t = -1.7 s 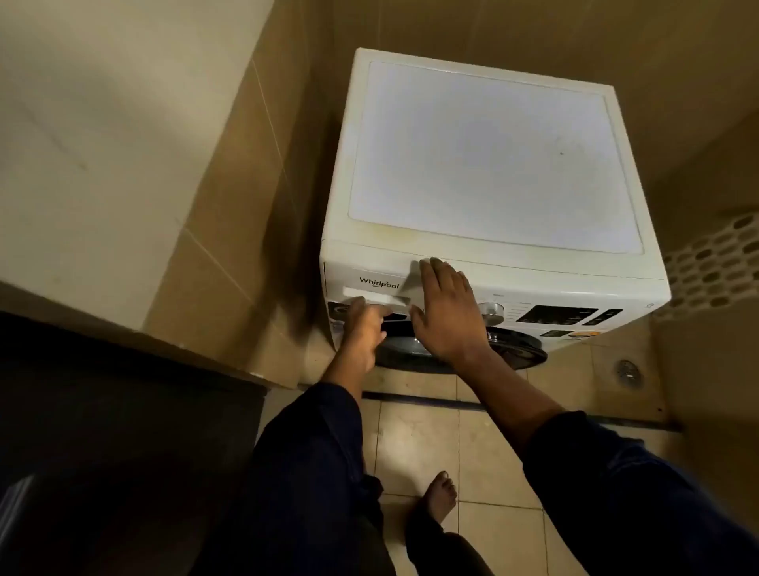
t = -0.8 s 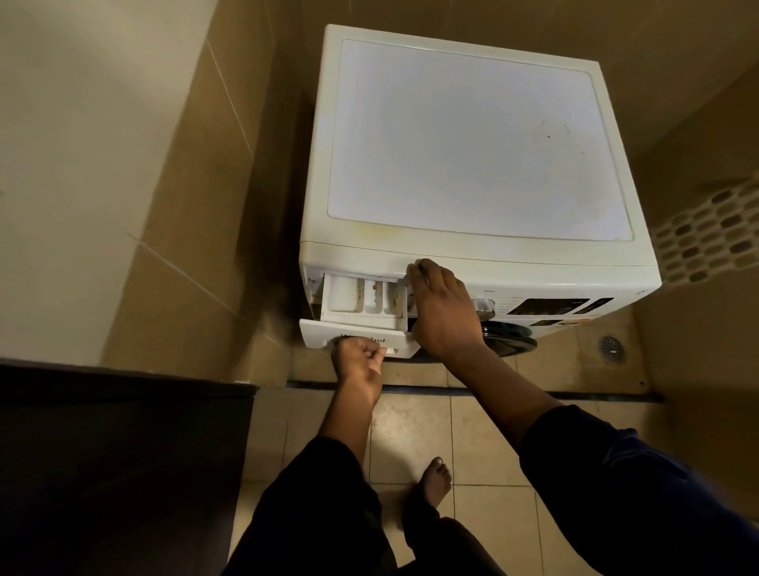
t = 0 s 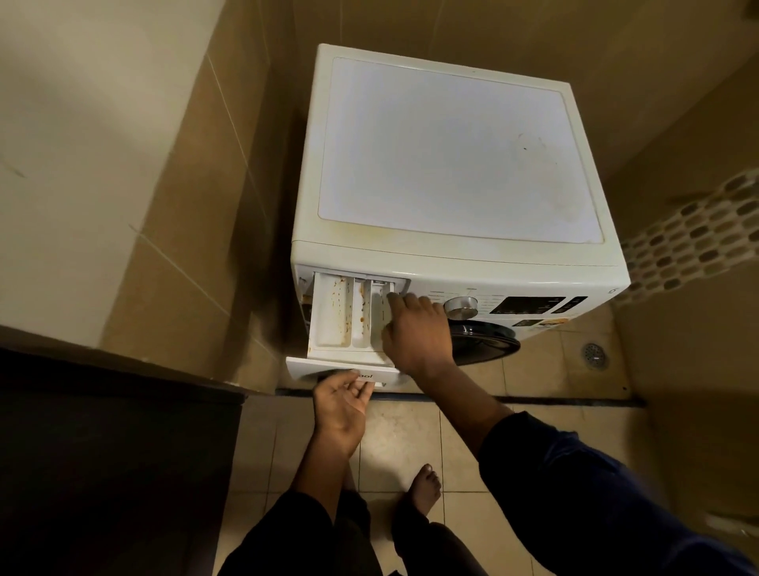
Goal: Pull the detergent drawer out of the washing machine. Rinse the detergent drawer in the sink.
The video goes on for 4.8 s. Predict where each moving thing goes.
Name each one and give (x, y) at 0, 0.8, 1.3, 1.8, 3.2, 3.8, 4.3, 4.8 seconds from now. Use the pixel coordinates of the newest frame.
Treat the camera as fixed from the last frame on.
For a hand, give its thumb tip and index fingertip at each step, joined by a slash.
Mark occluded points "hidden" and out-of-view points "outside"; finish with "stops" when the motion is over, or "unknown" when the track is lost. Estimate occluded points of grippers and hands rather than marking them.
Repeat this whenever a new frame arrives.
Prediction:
white plastic detergent drawer: (351, 323) (350, 325) (348, 345) (335, 398) outside outside outside outside
left hand: (358, 374)/(357, 364) (360, 364)/(343, 355) (350, 411)/(341, 397) (310, 464)/(316, 439) outside outside outside outside
right hand: (394, 325)/(394, 298) (380, 314)/(379, 292) (370, 352)/(377, 305) (401, 340)/(406, 316) outside outside outside outside

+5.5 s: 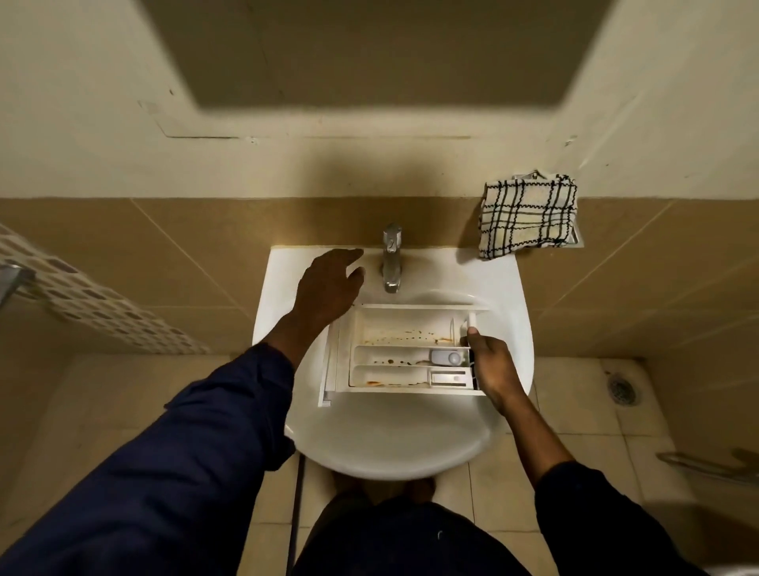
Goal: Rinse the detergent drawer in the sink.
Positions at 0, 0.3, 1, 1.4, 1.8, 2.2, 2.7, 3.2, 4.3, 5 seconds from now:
white plastic detergent drawer: (403, 350) (405, 344) (407, 338) (410, 336) (410, 335) (408, 332) (399, 327) (397, 326) (388, 327) (385, 328)
left hand: (360, 266)/(357, 246) (384, 252)/(395, 235) (393, 248)/(398, 232) (381, 268)/(390, 263) (407, 242)/(406, 241) (340, 307)/(319, 310) (341, 321)/(342, 328) (345, 335)/(341, 324) (342, 339)/(350, 337) (338, 337)/(338, 323)
right hand: (473, 327)/(458, 350) (473, 321)/(457, 342) (472, 313)/(455, 334) (473, 310)/(457, 329) (471, 308)/(456, 327) (471, 309)/(455, 323) (455, 301)/(444, 320) (369, 338)/(375, 330) (404, 291)/(412, 296) (419, 329)/(414, 324)

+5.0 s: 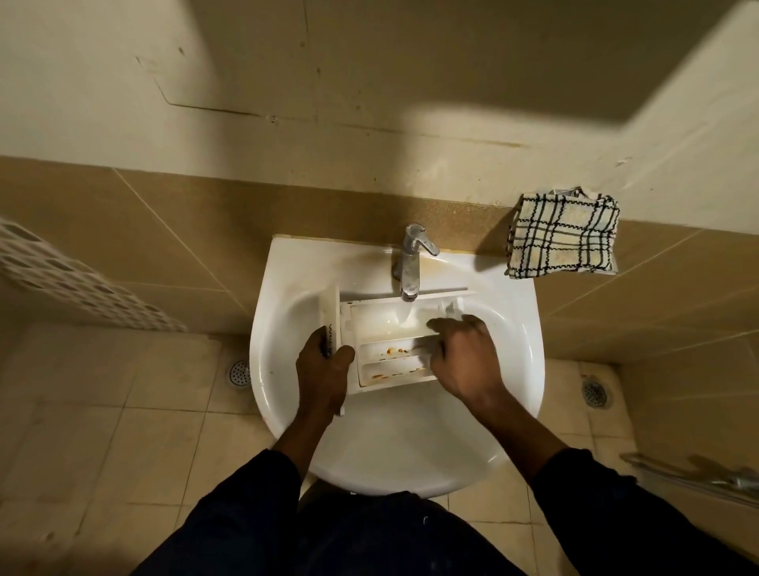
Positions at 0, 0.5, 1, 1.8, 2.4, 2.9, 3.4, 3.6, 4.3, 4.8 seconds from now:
white plastic detergent drawer: (401, 341) (405, 336) (406, 338) (435, 343) (447, 346) (451, 354) (446, 359) (447, 360) (450, 336) (453, 337)
left hand: (351, 348)/(349, 331) (353, 347)/(355, 331) (355, 351)/(360, 334) (379, 341)/(377, 345) (389, 345)/(387, 351) (385, 355)/(396, 346) (385, 352)/(386, 348) (386, 351)/(392, 348) (399, 300)/(405, 315) (396, 299)/(398, 318)
right hand: (438, 344)/(430, 337) (400, 343)/(397, 331) (413, 335)/(423, 351) (411, 381)/(395, 361) (415, 353)/(406, 325) (413, 357)/(407, 331) (406, 358)/(398, 331) (402, 370)/(391, 341) (404, 344)/(388, 323) (421, 392)/(392, 363)

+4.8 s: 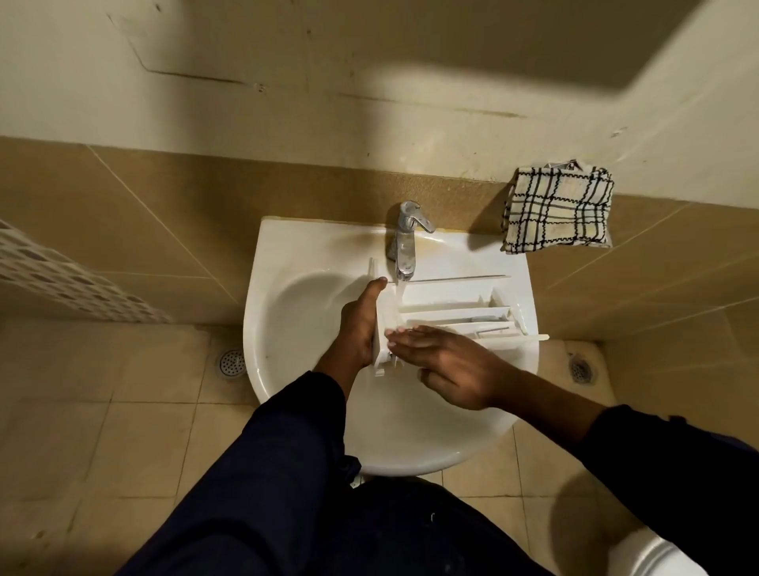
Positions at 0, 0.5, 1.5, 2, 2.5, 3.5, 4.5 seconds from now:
white plastic detergent drawer: (451, 315) (449, 314) (418, 331) (405, 333) (409, 327) (401, 346) (411, 348)
left hand: (393, 278)/(394, 298) (386, 284)/(395, 301) (368, 311)/(364, 309) (354, 320)/(349, 315) (356, 317)/(351, 305) (345, 342)/(346, 337) (348, 337)/(351, 328)
right hand: (420, 369)/(391, 342) (398, 351)/(380, 327) (434, 298)/(440, 268) (404, 311)/(408, 279) (365, 338)/(374, 343) (446, 344)/(448, 340) (470, 308)/(460, 314)

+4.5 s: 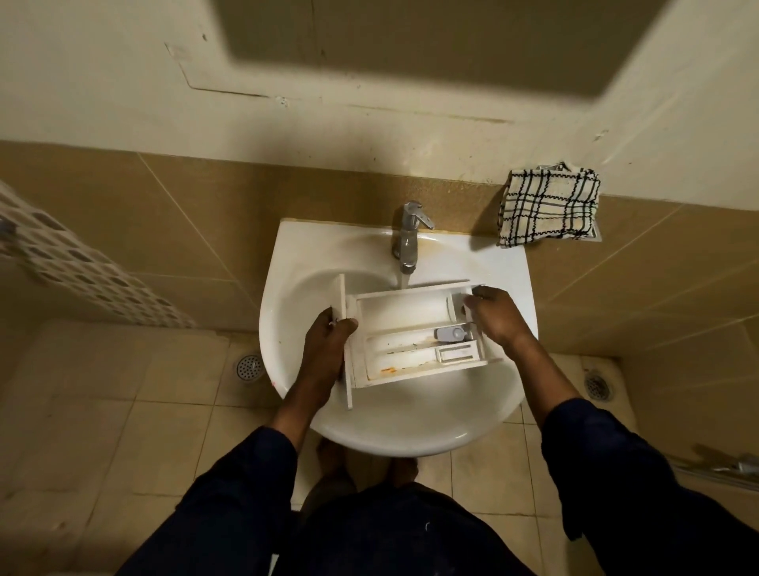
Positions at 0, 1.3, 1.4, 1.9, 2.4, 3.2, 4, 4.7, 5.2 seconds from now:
white plastic detergent drawer: (412, 334) (407, 300) (405, 298) (403, 299) (399, 303) (410, 309) (408, 306) (408, 310) (440, 315)
left hand: (353, 320)/(356, 313) (372, 329)/(352, 284) (373, 327)/(353, 280) (375, 332)/(353, 287) (374, 341)/(352, 291) (339, 357)/(362, 302) (349, 293)/(363, 305) (360, 306)/(362, 311) (380, 291)/(388, 316)
right hand: (467, 298)/(459, 306) (414, 281)/(425, 276) (387, 288)/(397, 279) (424, 297)/(433, 290) (439, 284)/(439, 297) (470, 305)/(486, 325) (469, 310)/(472, 294) (427, 290)/(438, 269) (427, 286)/(430, 278)

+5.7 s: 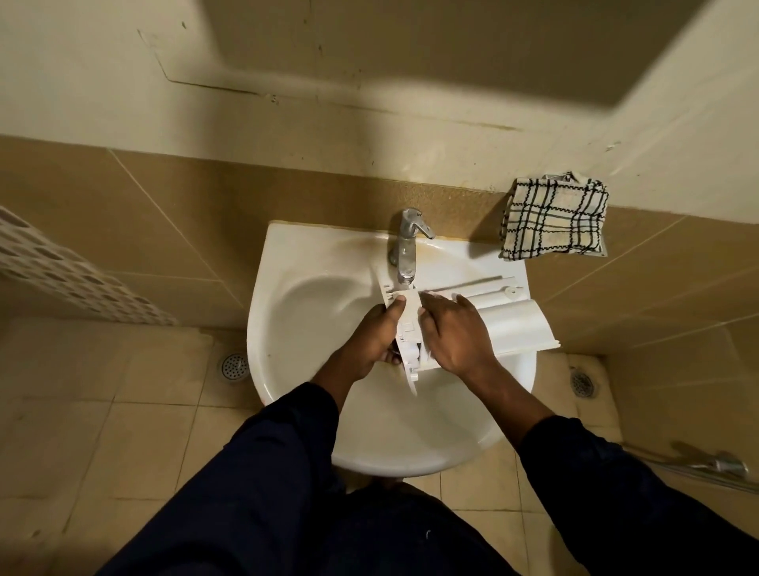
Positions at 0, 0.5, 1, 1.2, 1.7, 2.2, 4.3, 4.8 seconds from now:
white plastic detergent drawer: (467, 324) (464, 320) (456, 318) (459, 320) (466, 305) (465, 310) hidden (404, 349)
left hand: (401, 294)/(418, 319) (393, 287)/(409, 311) (380, 297)/(390, 311) (381, 286)/(395, 312) (380, 280)/(406, 306) (378, 282)/(402, 309) unknown
right hand: (426, 309)/(420, 296) (403, 306)/(402, 296) (396, 309)/(403, 292) (390, 315)/(386, 297) (391, 312)/(390, 312) (382, 304)/(377, 296) unknown

